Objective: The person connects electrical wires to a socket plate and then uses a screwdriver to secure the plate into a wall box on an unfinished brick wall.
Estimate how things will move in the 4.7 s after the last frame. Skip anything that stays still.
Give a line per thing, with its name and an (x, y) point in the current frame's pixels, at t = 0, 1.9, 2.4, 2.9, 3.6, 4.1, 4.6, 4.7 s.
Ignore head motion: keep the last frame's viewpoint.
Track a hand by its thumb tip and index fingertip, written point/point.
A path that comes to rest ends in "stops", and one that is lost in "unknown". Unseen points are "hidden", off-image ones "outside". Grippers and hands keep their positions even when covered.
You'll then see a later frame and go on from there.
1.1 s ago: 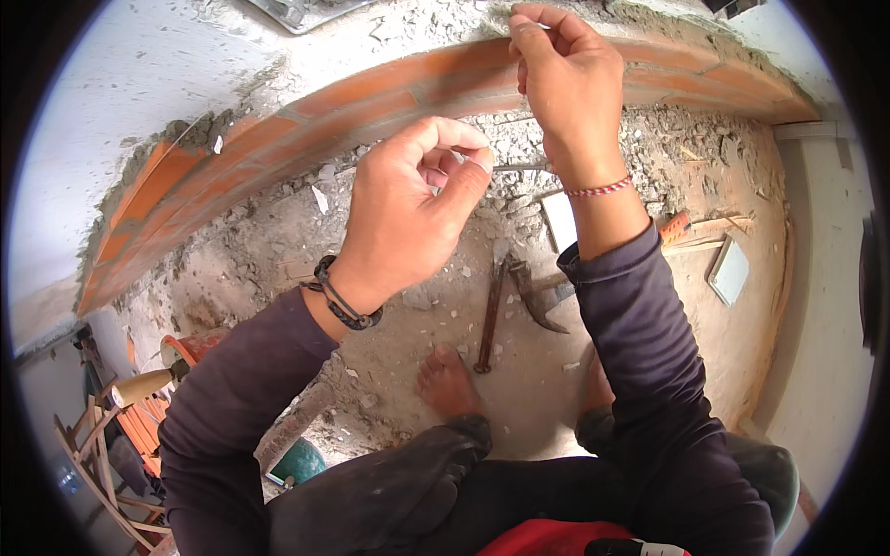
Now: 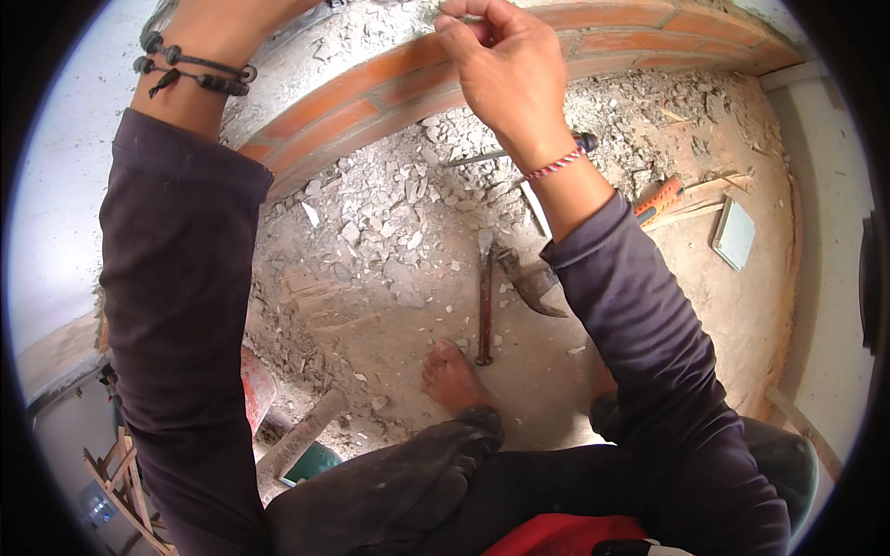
right hand: (445, 25)/(446, 20) outside outside outside outside outside outside outside

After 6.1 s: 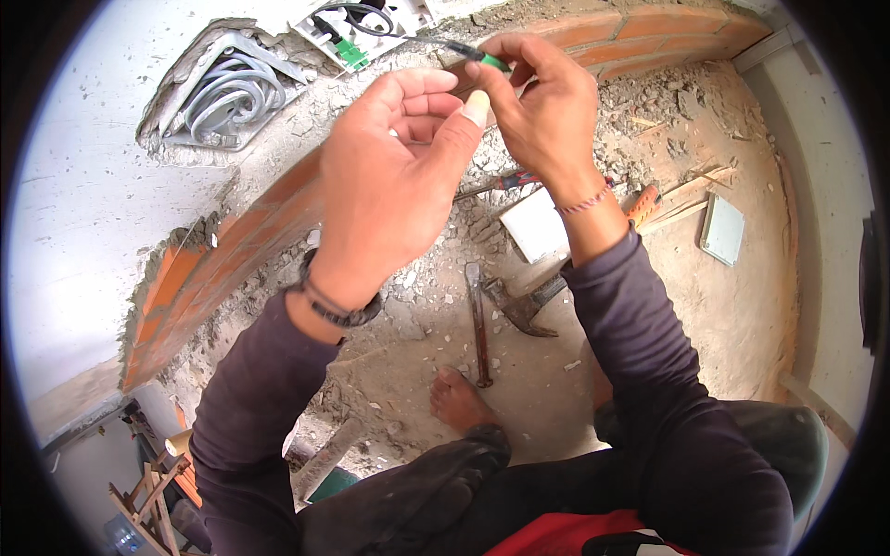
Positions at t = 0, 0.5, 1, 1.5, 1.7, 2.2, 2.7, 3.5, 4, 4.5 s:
green fiber connector on black cable: (488, 61) (457, 104) (459, 113) (458, 118) (456, 120) (446, 119) (448, 122) (442, 122) (444, 122) (450, 122)
left hand: (476, 99)/(460, 89) (428, 62)/(462, 88) (423, 69)/(460, 97) (416, 73)/(456, 96) (408, 75)/(451, 95) (402, 79)/(447, 97) (399, 83)/(441, 90) (395, 88)/(444, 94) (396, 87)/(442, 94) (399, 82)/(443, 94)
right hand: (476, 64)/(487, 53) (452, 116)/(459, 106) (450, 125)/(461, 118) (444, 135)/(458, 123) (442, 139)/(455, 117) (436, 139)/(448, 116) (441, 148)/(454, 119) (440, 139)/(462, 113) (442, 138)/(462, 115) (449, 143)/(465, 122)

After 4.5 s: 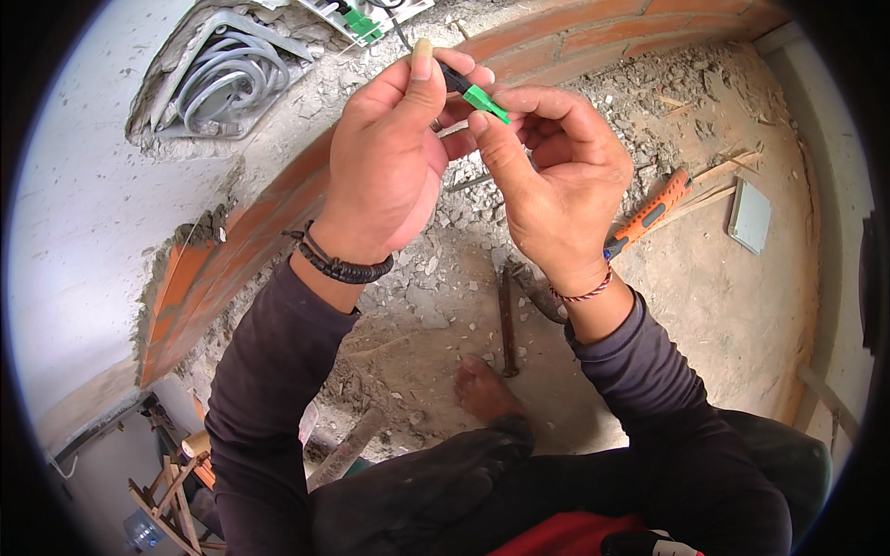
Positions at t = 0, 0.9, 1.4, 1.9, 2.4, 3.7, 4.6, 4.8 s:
green fiber connector on black cable: (480, 99) (463, 95) (454, 93) (460, 105) (458, 107) (483, 103) (500, 79) (531, 55)
left hand: (419, 54)/(469, 67) (412, 57)/(469, 72) (407, 58)/(464, 71) (406, 61)/(459, 76) (404, 62)/(458, 76) (428, 52)/(476, 73) (467, 55)/(476, 59) (459, 71)/(454, 61)
right hand: (478, 122)/(495, 99) (461, 119)/(478, 86) (463, 128)/(470, 94) (486, 140)/(478, 109) (492, 137)/(478, 112) (494, 129)/(498, 115) (496, 88)/(500, 85) (523, 64)/(529, 67)

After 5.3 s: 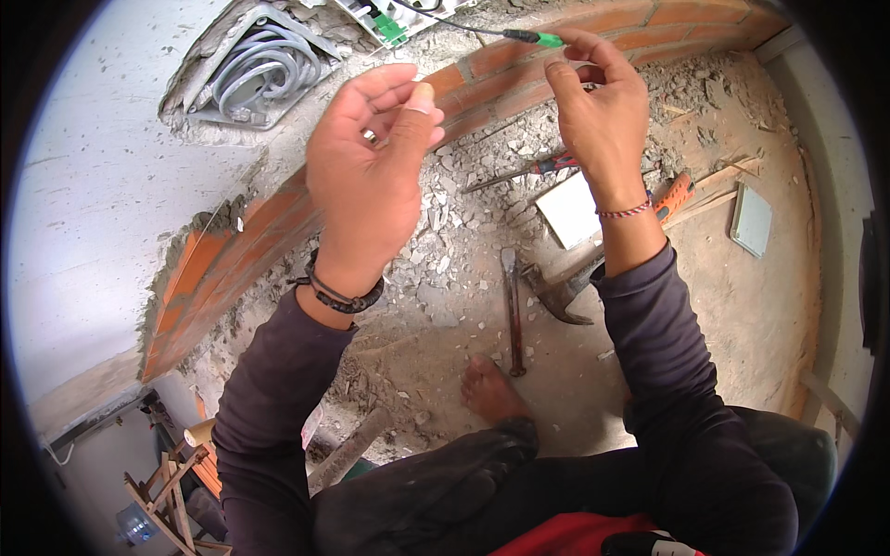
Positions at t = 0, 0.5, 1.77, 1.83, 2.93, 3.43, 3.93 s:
green fiber connector on black cable: (545, 39) hidden hidden hidden hidden hidden (460, 7)
left hand: (426, 97)/(412, 69) (368, 63)/(343, 34) (437, 59)/(421, 1) (446, 59)/(426, 10) (450, 52)/outside (465, 59)/outside (460, 69)/outside
right hand: (547, 58)/(554, 42) (533, 18)/outside (463, 1)/outside (463, 1)/outside outside outside (478, 5)/outside

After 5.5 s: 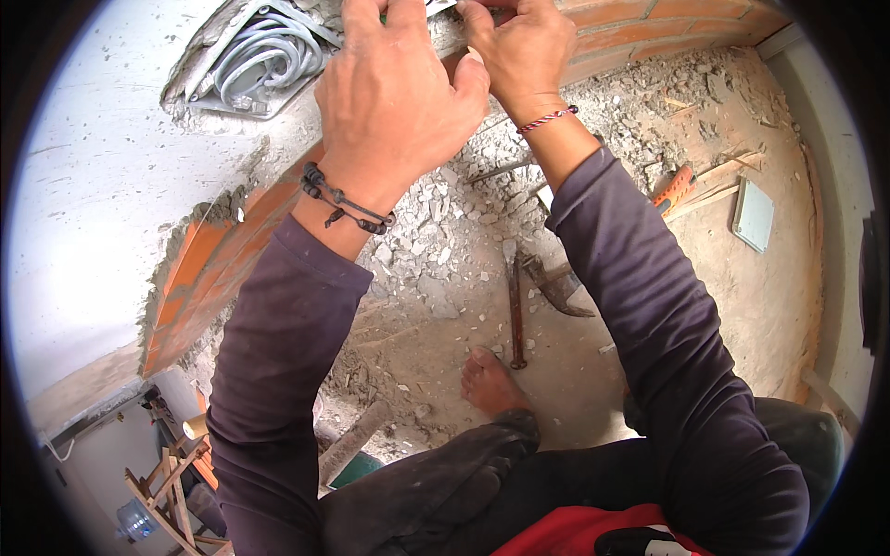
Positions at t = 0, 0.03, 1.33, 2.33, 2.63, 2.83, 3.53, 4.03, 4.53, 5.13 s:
left hand: (471, 49)/outside (465, 51)/outside (454, 63)/outside (337, 52)/(312, 14) (324, 40)/(308, 11) (333, 74)/(323, 47) (355, 264)/(351, 236) (408, 283)/(398, 257) (378, 238)/(366, 212) (364, 40)/(339, 15)
right hand: (471, 2)/outside (473, 1)/outside outside (437, 43)/(442, 28) (427, 56)/(425, 51) (427, 94)/(426, 91) (414, 62)/(387, 50) (404, 57)/(378, 46) (387, 45)/(372, 46) (389, 52)/(369, 52)

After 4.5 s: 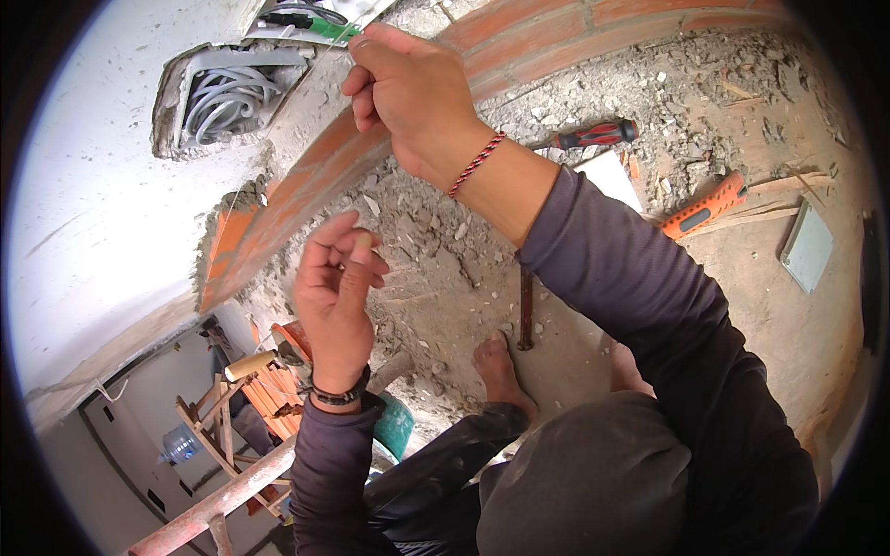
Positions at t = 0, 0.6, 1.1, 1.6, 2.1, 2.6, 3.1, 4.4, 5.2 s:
left hand: (361, 245)/(355, 216) (296, 78)/(271, 52) (289, 40)/(300, 17) (265, 30)/(255, 7) (257, 21)/(246, 9) (258, 22)/(247, 10) (259, 20)/(247, 11) (266, 21)/(250, 7) (380, 68)/(342, 54)
right hand: (351, 48)/(350, 40) (359, 51)/(345, 49) (354, 40)/(342, 47) (341, 38)/(337, 51) (329, 34)/(350, 48) (327, 42)/(339, 55) (321, 38)/(354, 55) (369, 45)/(376, 55) (419, 49)/(401, 43)

